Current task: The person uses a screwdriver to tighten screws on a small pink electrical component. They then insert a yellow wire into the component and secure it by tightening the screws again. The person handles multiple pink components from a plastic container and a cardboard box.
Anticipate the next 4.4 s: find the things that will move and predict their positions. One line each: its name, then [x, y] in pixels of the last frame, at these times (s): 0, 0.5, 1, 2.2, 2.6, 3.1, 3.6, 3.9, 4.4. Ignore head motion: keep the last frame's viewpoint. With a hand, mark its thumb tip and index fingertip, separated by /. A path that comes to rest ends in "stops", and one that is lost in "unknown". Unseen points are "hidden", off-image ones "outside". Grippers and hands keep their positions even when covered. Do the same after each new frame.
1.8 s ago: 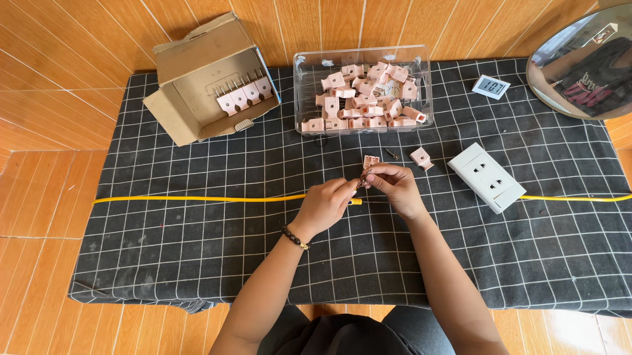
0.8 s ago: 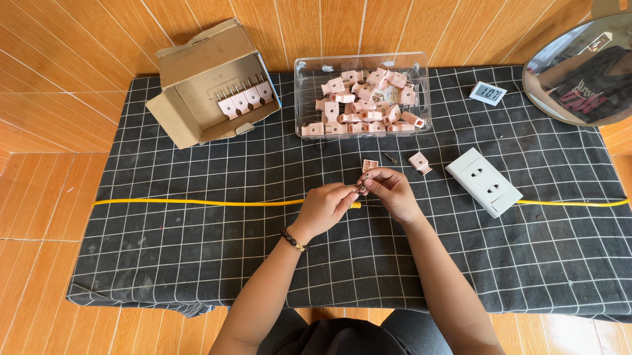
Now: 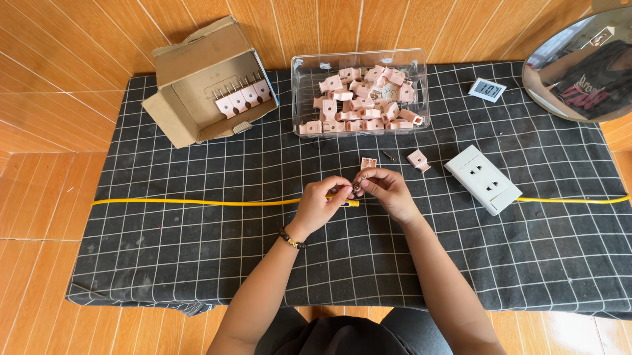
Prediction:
metal plug prong: [357, 184] [358, 184] [357, 187] [356, 187] [356, 186] [363, 174] [364, 173] [365, 175] [369, 171]
left hand: [351, 188]/[354, 187] [349, 187]/[352, 188] [349, 187]/[352, 188] [350, 189]/[354, 188] [351, 189]/[354, 188] [351, 192]/[352, 183] [351, 194]/[353, 188] [356, 196]/[356, 189] [353, 205]/[348, 194]
right hand: [360, 181]/[357, 182] [362, 178]/[361, 177] [360, 182]/[358, 183] [359, 185]/[356, 183] [359, 182]/[356, 180] [361, 175]/[360, 174] [365, 173]/[364, 172] [367, 171]/[365, 170] [376, 168]/[371, 166]

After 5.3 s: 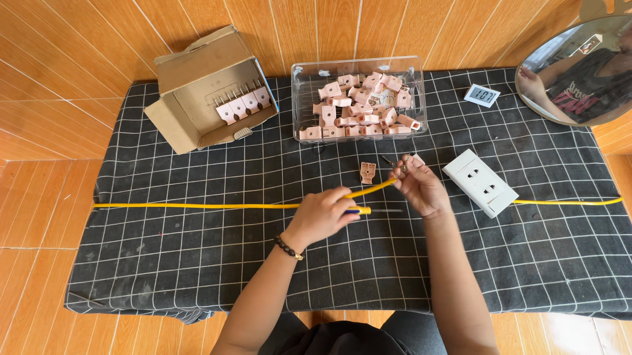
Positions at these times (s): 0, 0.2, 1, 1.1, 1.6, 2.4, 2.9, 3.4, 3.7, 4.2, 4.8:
yellow cable: [247, 206] [252, 210] [256, 215] [254, 213] [249, 203] [242, 197] stops
yellow and blue screwdriver: [363, 210] [373, 225] [392, 231] [388, 225] [358, 186] [341, 185] stops
metal plug prong: [403, 170] [408, 173] [412, 172] [409, 170] [396, 172] [385, 170] stops
left hand: [356, 218]/[351, 209] [366, 233]/[362, 224] [385, 236]/[381, 226] [383, 232]/[378, 221] [356, 194]/[357, 182] [339, 184]/[337, 181] [334, 180]/[333, 179] [336, 183]/[336, 178] [334, 182]/[338, 180] [334, 181]/[339, 177] [334, 181]/[344, 175]
right hand: [408, 163]/[402, 158] [411, 166]/[403, 163] [415, 166]/[407, 161] [412, 165]/[404, 160] [401, 168]/[393, 164] [390, 167]/[386, 162] [387, 167]/[384, 163] [384, 167]/[383, 164] stops

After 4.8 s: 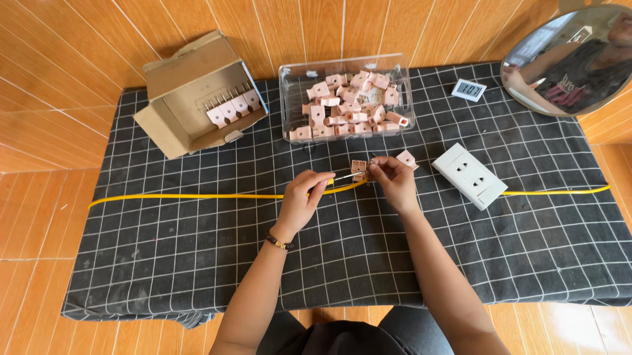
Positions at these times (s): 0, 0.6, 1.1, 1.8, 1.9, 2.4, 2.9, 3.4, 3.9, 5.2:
yellow and blue screwdriver: [330, 179] [329, 178] [332, 193] [337, 195] stops
metal plug prong: [372, 165] [373, 163] [372, 164] [361, 151] [362, 151] [360, 151] [361, 152] [369, 158] [371, 160] [368, 150]
left hand: [324, 178]/[334, 172] [323, 180]/[331, 172] [336, 194]/[339, 183] [339, 196]/[344, 184] [339, 197]/[343, 185] [340, 196]/[342, 185] [342, 196]/[344, 186] [343, 200]/[347, 189] [343, 201]/[347, 190] [341, 197]/[345, 188]
right hand: [371, 166]/[370, 163] [374, 162]/[374, 160] [377, 162]/[373, 159] [363, 172]/[365, 165] [358, 182]/[362, 170] [374, 173]/[369, 166] [379, 165]/[387, 155] [385, 163]/[386, 162] [382, 161]/[382, 157] [387, 159]/[385, 157]

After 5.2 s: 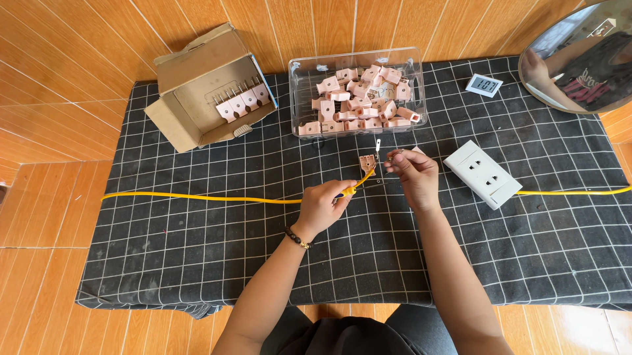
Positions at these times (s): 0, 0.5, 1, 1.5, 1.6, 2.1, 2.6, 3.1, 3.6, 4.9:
yellow and blue screwdriver: [350, 191] [352, 192] [354, 193] [353, 191] [352, 191] [351, 190] [351, 192] [349, 189] [345, 186] [327, 177]
left hand: [350, 192]/[355, 184] [350, 194]/[357, 185] [350, 195]/[357, 185] [351, 194]/[357, 184] [351, 194]/[357, 184] [350, 191]/[355, 183] [351, 193]/[356, 184] [350, 192]/[354, 183] [346, 190]/[349, 181] [329, 174]/[329, 175]
right hand: [397, 155]/[395, 153] [386, 162]/[387, 158] [385, 161]/[386, 157] [386, 160]/[386, 157] [386, 160]/[386, 156] [381, 163]/[384, 156] [377, 163]/[377, 161] [382, 158]/[381, 157] [381, 159]/[377, 157] [379, 161]/[375, 158]

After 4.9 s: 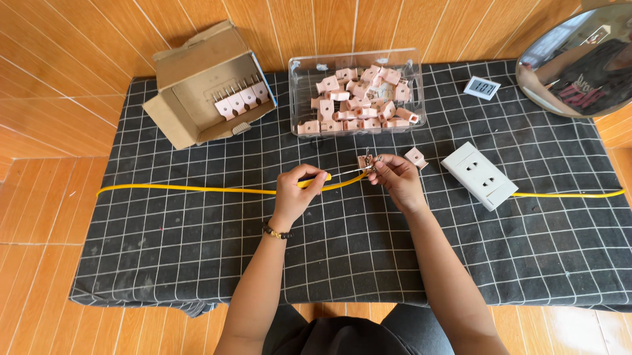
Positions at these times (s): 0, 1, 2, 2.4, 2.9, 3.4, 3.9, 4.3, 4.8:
yellow and blue screwdriver: [325, 177] [328, 178] [331, 176] [335, 175] [319, 163] [317, 167] stops
metal plug prong: [375, 161] [375, 163] [375, 161] [377, 161] [378, 159] [375, 160] [368, 146] [372, 152] [374, 156]
left hand: [326, 175]/[327, 175] [329, 177]/[331, 174] [330, 175]/[331, 168] [331, 177]/[340, 174] [318, 168]/[320, 158] [334, 179]/[334, 172] [339, 184]/[342, 176] stops
right hand: [376, 162]/[373, 159] [373, 165]/[371, 163] [375, 164]/[374, 162] [377, 163]/[376, 160] [377, 162]/[375, 160] [374, 162]/[373, 161] [376, 165]/[378, 157] [365, 173]/[373, 162] [362, 178]/[370, 170]

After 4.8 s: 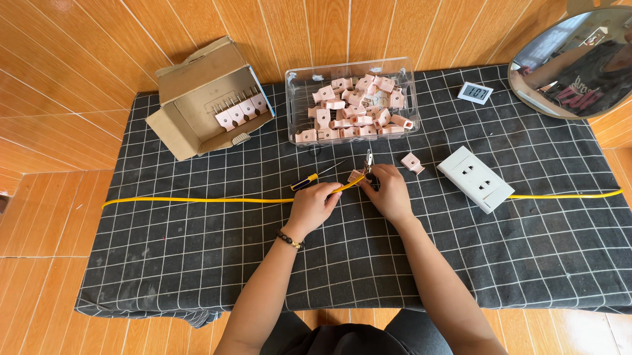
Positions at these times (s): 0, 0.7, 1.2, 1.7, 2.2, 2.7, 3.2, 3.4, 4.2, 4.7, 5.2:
pink plug shell half: [355, 177] [375, 163] [382, 163] [380, 164] [378, 165] [375, 165] [371, 166] [369, 150] [364, 153] stops
pink plug shell half: [412, 163] [412, 163] [412, 163] [412, 163] [412, 163] [412, 163] [412, 163] [412, 163] [394, 163] [383, 163] [386, 164]
right hand: [360, 183]/[368, 175] [377, 163]/[374, 157] [378, 164]/[376, 157] [378, 161]/[373, 156] [374, 166]/[369, 155] [371, 173]/[366, 152] [369, 176]/[371, 156] [364, 180]/[374, 151] [401, 171]/[399, 154] [393, 159]/[387, 149] [383, 163]/[379, 157]

